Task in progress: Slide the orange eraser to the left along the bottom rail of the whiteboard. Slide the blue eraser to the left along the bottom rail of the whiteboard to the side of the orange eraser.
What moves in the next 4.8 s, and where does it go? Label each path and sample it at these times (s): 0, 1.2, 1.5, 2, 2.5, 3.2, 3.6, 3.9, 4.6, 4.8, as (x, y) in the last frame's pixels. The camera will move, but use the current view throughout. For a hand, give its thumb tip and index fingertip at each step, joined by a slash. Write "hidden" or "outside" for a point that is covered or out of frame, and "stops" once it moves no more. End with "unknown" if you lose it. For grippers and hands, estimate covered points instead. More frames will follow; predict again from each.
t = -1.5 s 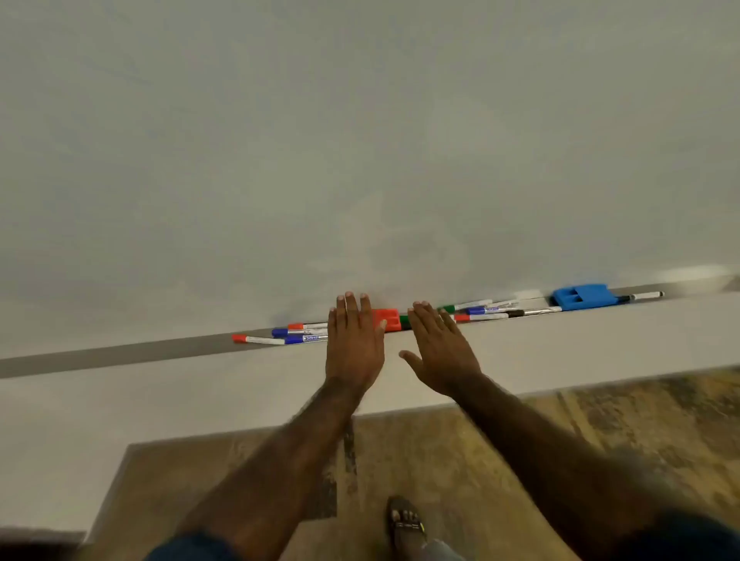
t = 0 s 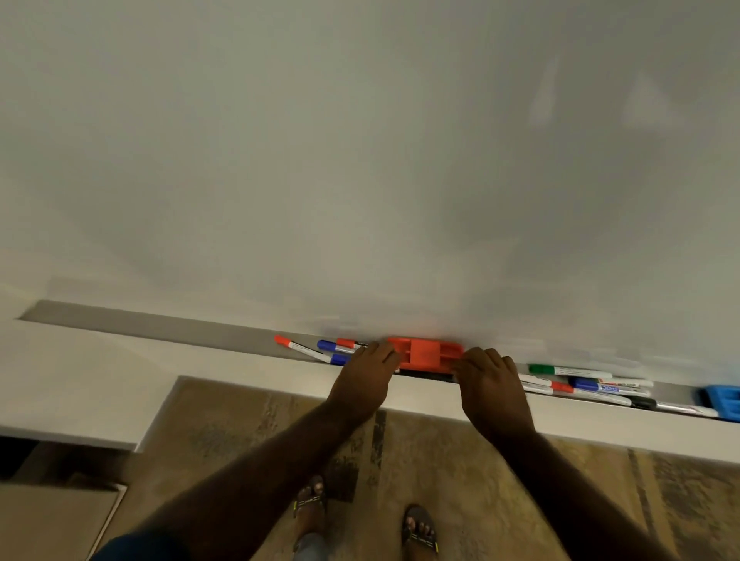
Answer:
orange eraser: (424, 355) (200, 330) (198, 330) (205, 329) stops
blue eraser: (725, 401) (725, 401) (725, 401) (725, 401) (725, 401) (725, 401) (725, 401) (735, 403) outside outside
left hand: (380, 380)/(394, 364) (159, 350)/(170, 338) (154, 347)/(168, 338) (223, 359)/(229, 343) (370, 385)/(377, 373) (612, 427)/(622, 417) (715, 431)/(713, 417) outside/(738, 413) outside/(731, 409) (724, 407)/(714, 404)
right hand: (468, 379)/(462, 375) (228, 347)/(221, 344) (221, 347)/(219, 344) (279, 387)/(285, 372) (379, 401)/(386, 388) (618, 460)/(625, 446) outside outside outside outside

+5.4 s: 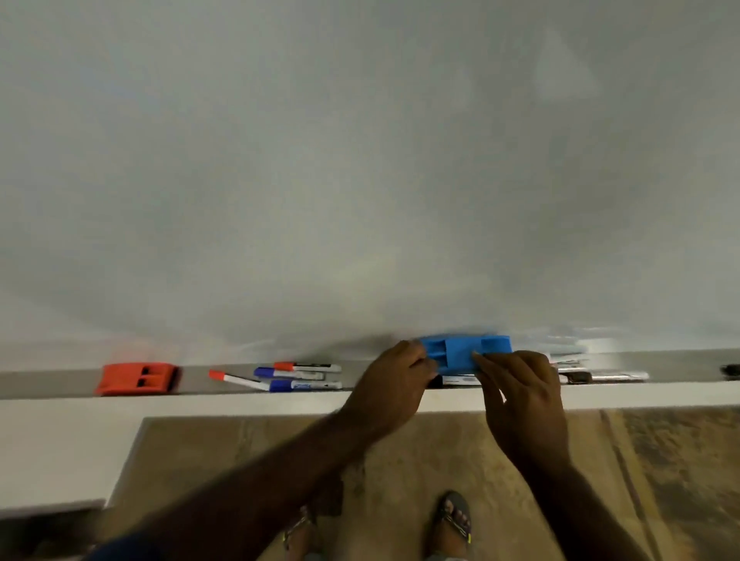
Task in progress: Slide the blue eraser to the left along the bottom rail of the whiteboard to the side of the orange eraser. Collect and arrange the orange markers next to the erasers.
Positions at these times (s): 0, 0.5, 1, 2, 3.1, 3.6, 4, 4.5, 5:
blue eraser: (465, 352) (250, 366) (86, 387) (57, 383) stops
orange-capped marker: (239, 381) (239, 381) (239, 381) (239, 381) (239, 381) (234, 384) (225, 387) (237, 428) (266, 421)
left hand: (433, 382)/(432, 369) (186, 385)/(183, 394) (10, 428)/(10, 411) outside (96, 444)/(103, 431) (178, 427)/(187, 413) (197, 414)/(196, 405) (219, 423)/(232, 414) (242, 415)/(254, 405)
right hand: (486, 376)/(484, 356) (246, 406)/(238, 385) (48, 417)/(58, 405) (55, 405)/(43, 402) (197, 401)/(189, 387) (237, 395)/(231, 392) (234, 400)/(227, 395) (241, 452)/(240, 432) (342, 391)/(331, 377)

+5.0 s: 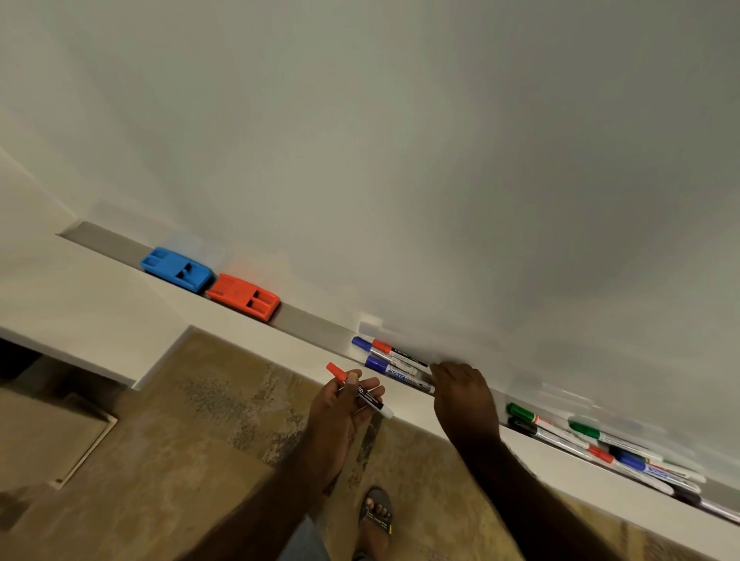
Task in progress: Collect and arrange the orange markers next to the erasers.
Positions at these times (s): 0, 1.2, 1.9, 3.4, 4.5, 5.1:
orange-capped marker: (360, 391) (376, 392) (326, 351) (467, 421) (476, 437) (410, 406)
orange-capped marker: (404, 355) (412, 361) (337, 343) (444, 402) (453, 414) (406, 388)
orange-capped marker: (631, 470) (631, 470) (631, 470) (596, 457) (552, 419) (419, 384)
left hand: (355, 378)/(360, 373) (369, 375)/(376, 372) (328, 345)/(336, 344) (455, 403)/(457, 398) (464, 417)/(465, 408) (417, 394)/(421, 390)
right hand: (442, 398)/(436, 380) (438, 382)/(439, 377) (354, 365)/(362, 355) (630, 478)/(609, 453) (569, 429)/(572, 418) (430, 386)/(426, 383)

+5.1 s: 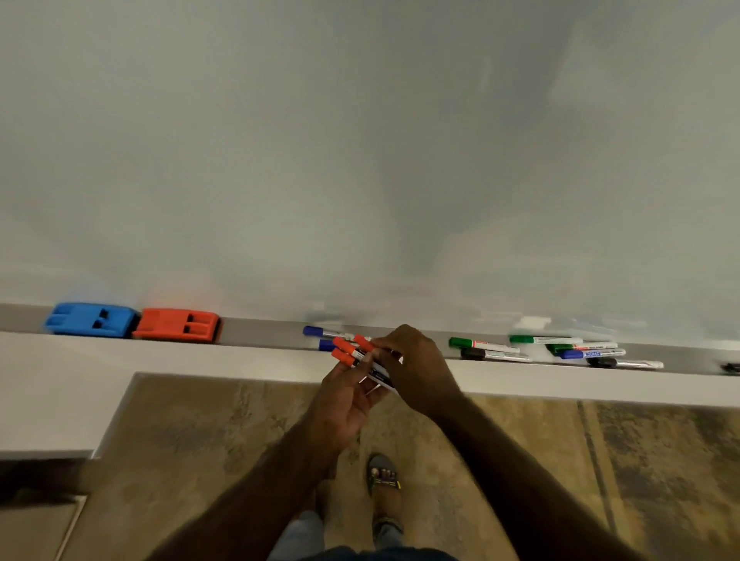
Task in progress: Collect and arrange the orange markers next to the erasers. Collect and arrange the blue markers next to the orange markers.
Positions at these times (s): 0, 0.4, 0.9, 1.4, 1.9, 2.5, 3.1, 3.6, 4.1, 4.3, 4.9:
orange-capped marker: (363, 371) (318, 369) (271, 350) (265, 345) (259, 344) stops
orange-capped marker: (361, 357) (315, 357) (268, 340) (266, 336) (259, 334) stops
orange-capped marker: (375, 349) (319, 351) (279, 333) (275, 324) (263, 324) stops
left hand: (371, 359)/(375, 354) (317, 353)/(325, 352) (262, 332)/(273, 327) (218, 322)/(225, 320) (221, 318)/(234, 325) (213, 320)/(226, 328) (214, 320)/(221, 333) (213, 318)/(217, 331) (228, 319)/(236, 312) (250, 328)/(257, 322) (308, 343)/(318, 345)
right hand: (379, 348)/(375, 346) (323, 349)/(326, 341) (291, 341)/(298, 332) (286, 335)/(293, 328) (277, 331)/(273, 328) (274, 335)/(273, 327) (285, 337)/(281, 328) (285, 337)/(281, 326) (346, 338)/(339, 328) (345, 343)/(338, 332) (352, 349)/(341, 332)

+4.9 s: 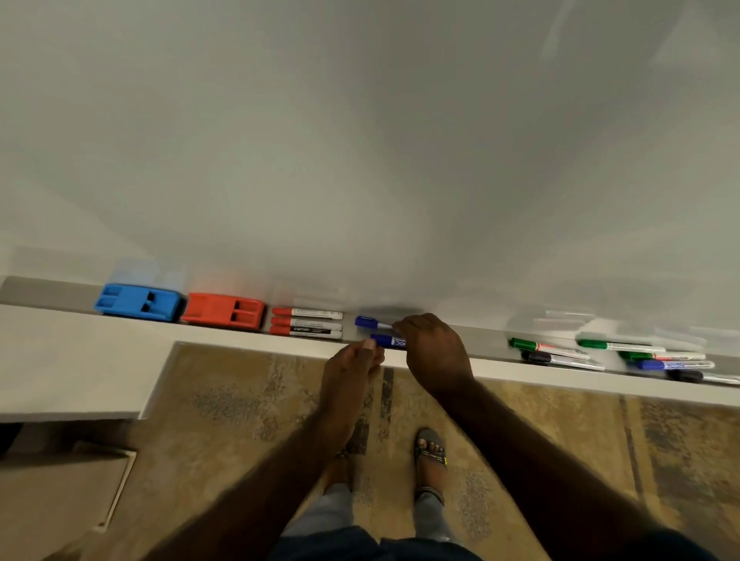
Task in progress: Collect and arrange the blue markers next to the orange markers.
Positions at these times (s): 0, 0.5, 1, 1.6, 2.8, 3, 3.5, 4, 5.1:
blue-capped marker: (384, 326) (377, 382) (390, 392) (442, 384) (641, 421) (630, 418) (619, 418) (620, 425) (482, 397)
blue-capped marker: (393, 342) (393, 342) (393, 342) (400, 359) (513, 391) (507, 389) (501, 389) (503, 393) (425, 366)
blue-capped marker: (676, 364) (676, 364) (676, 364) (676, 364) (654, 369) (648, 368) (642, 363) (632, 358) (449, 362)
left hand: (369, 343)/(379, 346) (364, 367)/(375, 361) (371, 370)/(382, 366) (419, 364)/(425, 362) (558, 390)/(564, 384) (550, 387)/(555, 382) (545, 386)/(546, 381) (548, 391)/(546, 385) (449, 366)/(453, 356)
right hand: (411, 349)/(399, 329) (392, 383)/(381, 368) (414, 350)/(407, 336) (439, 378)/(433, 366) (695, 386)/(677, 368) (693, 383)/(677, 368) (689, 383)/(675, 373) (662, 370)/(653, 357) (479, 372)/(484, 355)

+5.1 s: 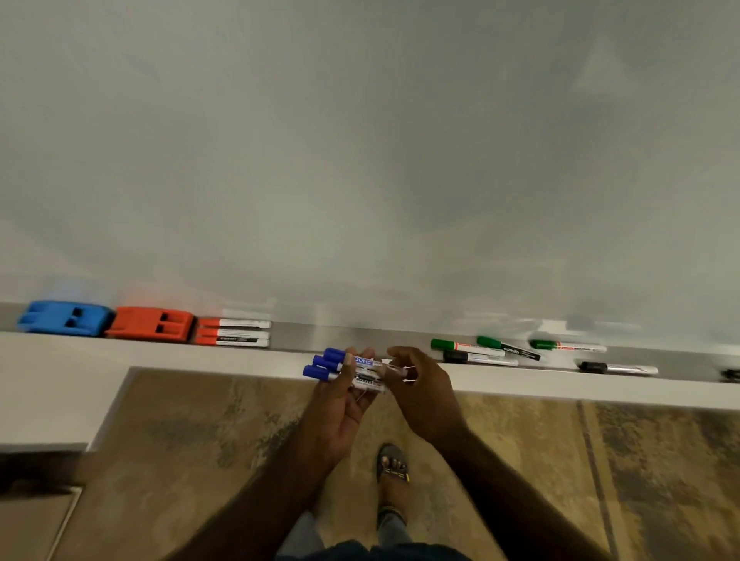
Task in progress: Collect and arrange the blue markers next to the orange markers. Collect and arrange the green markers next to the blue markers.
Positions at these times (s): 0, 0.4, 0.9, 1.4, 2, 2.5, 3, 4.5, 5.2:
blue-capped marker: (343, 379) (309, 372) (319, 348) (309, 346) (312, 346) (311, 346) (309, 344) (317, 349) (317, 349)
blue-capped marker: (349, 370) (315, 362) (324, 339) (310, 338) (312, 337) (311, 337) (310, 336) (318, 339) (318, 339)
blue-capped marker: (361, 361) (327, 353) (330, 329) (308, 327) (313, 327) (311, 327) (309, 326) (319, 329) (319, 329)
green-capped marker: (467, 348) (467, 348) (467, 348) (467, 348) (467, 348) (467, 348) (467, 348) (455, 344) (417, 350)
left hand: (353, 363)/(361, 354) (316, 355)/(326, 347) (262, 328)/(273, 324) (270, 317)/(286, 323) (271, 316)/(288, 325) (273, 317)/(288, 325) (270, 323)/(283, 325) (405, 348)/(409, 342) (425, 344)/(435, 345)
right hand: (381, 367)/(388, 352) (344, 368)/(347, 356) (349, 343)/(354, 334) (325, 339)/(329, 330) (345, 339)/(343, 332) (347, 340)/(345, 331) (348, 342)/(347, 327) (487, 361)/(468, 347) (458, 360)/(445, 351)

